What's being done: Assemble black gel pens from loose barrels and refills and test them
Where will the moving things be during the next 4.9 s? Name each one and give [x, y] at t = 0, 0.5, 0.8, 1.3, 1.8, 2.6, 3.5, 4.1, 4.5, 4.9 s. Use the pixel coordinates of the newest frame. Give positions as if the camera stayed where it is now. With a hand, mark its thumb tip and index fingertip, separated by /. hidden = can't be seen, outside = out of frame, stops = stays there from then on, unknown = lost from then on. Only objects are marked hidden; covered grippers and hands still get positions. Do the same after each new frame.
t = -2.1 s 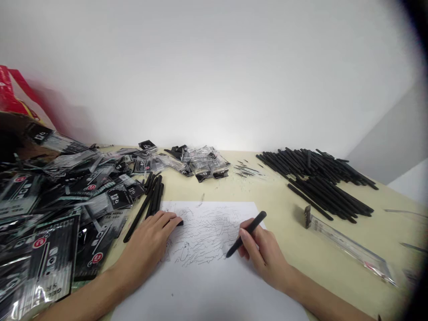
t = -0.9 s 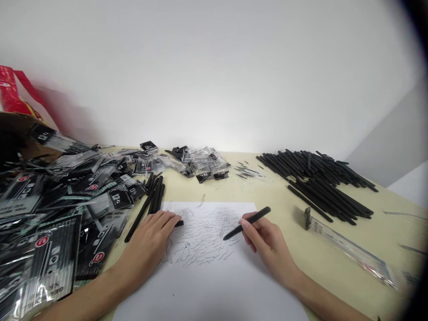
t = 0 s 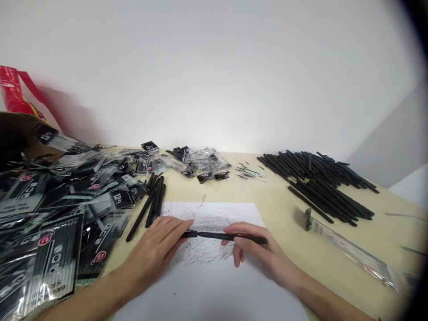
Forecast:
black gel pen: [231, 237] [223, 245] [218, 250] [207, 257] [206, 259] [206, 232] [208, 238] stops
black pen cap: [189, 235] [194, 243] [192, 244] [191, 252] [193, 254] [183, 233] [187, 237] stops
left hand: [181, 237]/[194, 222] [185, 249]/[199, 231] [187, 248]/[196, 237] [181, 253]/[192, 249] [173, 256]/[191, 251] [179, 235]/[183, 229] [183, 238]/[188, 236] stops
right hand: [237, 237]/[226, 233] [229, 249]/[226, 248] [227, 258]/[218, 252] [228, 272]/[210, 258] [225, 271]/[211, 273] [239, 237]/[231, 230] [234, 242]/[230, 240] [232, 247]/[231, 247] stops

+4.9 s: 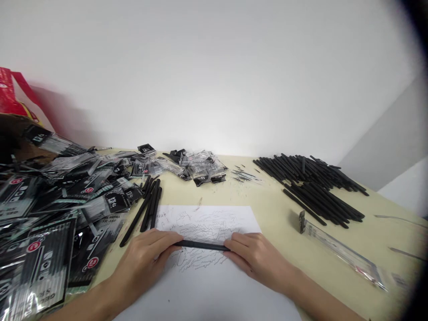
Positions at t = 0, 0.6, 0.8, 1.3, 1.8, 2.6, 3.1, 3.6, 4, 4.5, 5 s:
black gel pen: [203, 245] [203, 246] [204, 246] [204, 245] [206, 238] [307, 198] [307, 201] [305, 201] [302, 200] [302, 200] hidden
left hand: [177, 242]/[183, 239] [177, 242]/[184, 240] [178, 243]/[183, 239] [178, 247]/[183, 241] [178, 246]/[183, 239] [180, 246]/[184, 241] [179, 246]/[184, 241] [179, 245]/[184, 242] [168, 229]/[172, 211] [161, 218]/[163, 210] [146, 217]/[159, 215]
right hand: [228, 253]/[226, 252] [227, 253]/[226, 253] [228, 253]/[226, 252] [229, 250]/[229, 251] [236, 237]/[235, 237] [309, 190]/[312, 196] [320, 200]/[322, 206] [315, 206]/[320, 212] [313, 205]/[318, 212] [310, 202]/[314, 209] [306, 204]/[310, 210]

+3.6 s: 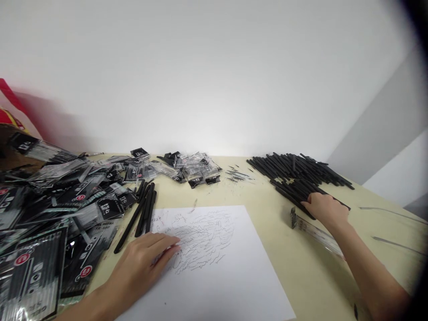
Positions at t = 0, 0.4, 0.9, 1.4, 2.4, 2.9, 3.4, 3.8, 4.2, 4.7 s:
black gel pen barrel: [145, 210] [145, 210] [148, 203] [148, 202] [145, 206] [145, 207] [144, 207] [144, 207] [144, 206] [156, 207]
black pen cap: hidden hidden hidden hidden hidden hidden hidden hidden [154, 195] [172, 192]
left hand: [174, 248]/[179, 245] [163, 233]/[167, 214] [155, 222]/[158, 214] [141, 222]/[154, 219] [138, 222]/[152, 211] [135, 224]/[151, 210] [137, 223]/[149, 208] [137, 223]/[149, 208] [137, 222]/[148, 207] [146, 223]/[163, 208]
right hand: [305, 201]/[309, 208] [303, 201]/[308, 207] [300, 199]/[304, 205] [297, 200]/[301, 205] [296, 200]/[301, 206] [296, 200]/[300, 206] [296, 200]/[300, 206] [296, 200]/[300, 206] [296, 199]/[300, 206] [293, 190]/[296, 197]

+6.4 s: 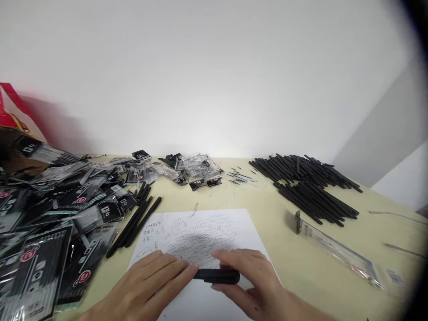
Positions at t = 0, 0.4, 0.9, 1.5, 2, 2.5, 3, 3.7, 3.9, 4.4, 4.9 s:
black gel pen barrel: [201, 275] [212, 299] [213, 305] [229, 250] [217, 271] [214, 280] [220, 283] [220, 253] [217, 260] [210, 282] [216, 262]
black pen cap: [224, 276] [233, 312] [228, 319] [204, 265] [197, 277] [197, 288] [195, 294] [170, 238] [170, 239] stops
black pen tip section: hidden hidden hidden hidden hidden hidden hidden [203, 256] [197, 264] [194, 281] [189, 266]
left hand: [168, 288]/[195, 274] [177, 292]/[193, 278] [186, 292]/[193, 275] [179, 284]/[191, 263] [191, 287]/[197, 276] [194, 295]/[201, 278] [192, 302]/[201, 285] [169, 242]/[173, 237] [176, 255]/[184, 244] [187, 286]/[195, 279] [179, 270]/[188, 263]
right hand: [220, 284]/[215, 258] [215, 300]/[197, 275] [208, 304]/[194, 282] [225, 255]/[209, 247] [216, 280]/[202, 263] [211, 289]/[199, 273] [207, 296]/[201, 277] [226, 255]/[213, 243] [215, 267]/[209, 246] [213, 284]/[215, 287] [220, 267]/[224, 267]

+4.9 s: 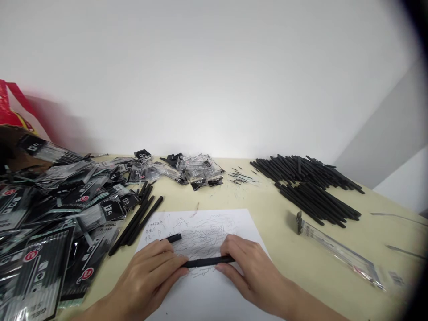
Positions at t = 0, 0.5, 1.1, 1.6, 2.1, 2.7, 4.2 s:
black gel pen barrel: [217, 260] [218, 256] [217, 251] [215, 253] [214, 252] [217, 249] [217, 247]
black pen tip section: [191, 264] [188, 260] [187, 258] [187, 257] [188, 257] [188, 255] [185, 252]
left hand: [181, 268]/[189, 261] [181, 263]/[189, 255] [179, 260]/[189, 254] [178, 260]/[187, 253] [180, 260]/[189, 254] [179, 257]/[187, 251] [179, 257]/[187, 250]
right hand: [222, 265]/[225, 266] [225, 253]/[232, 260] [224, 251]/[228, 256] [225, 244]/[228, 261] [225, 245]/[229, 262] [224, 245]/[222, 247] [267, 210]/[263, 195]

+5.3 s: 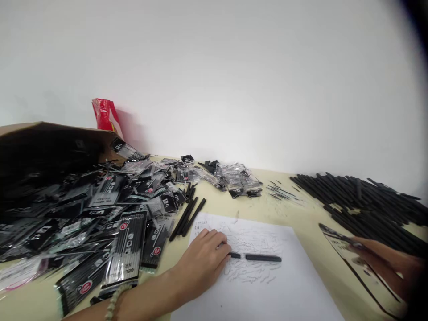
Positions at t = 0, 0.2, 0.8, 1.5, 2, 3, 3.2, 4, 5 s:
empty clear refill wrapper: [325, 237] [311, 231] [240, 178] [234, 176] stops
pack of gel pen refills: [127, 248] [127, 248] [127, 248] [127, 248] [124, 253] [260, 254] [261, 264] [257, 273] [258, 276]
left hand: [228, 256]/[232, 256] [228, 258]/[230, 257] [225, 259]/[229, 259] [224, 256]/[227, 255] [226, 261]/[230, 248] [228, 232]/[229, 245] [229, 236]/[227, 252] [226, 235]/[223, 249] [228, 241]/[222, 250]

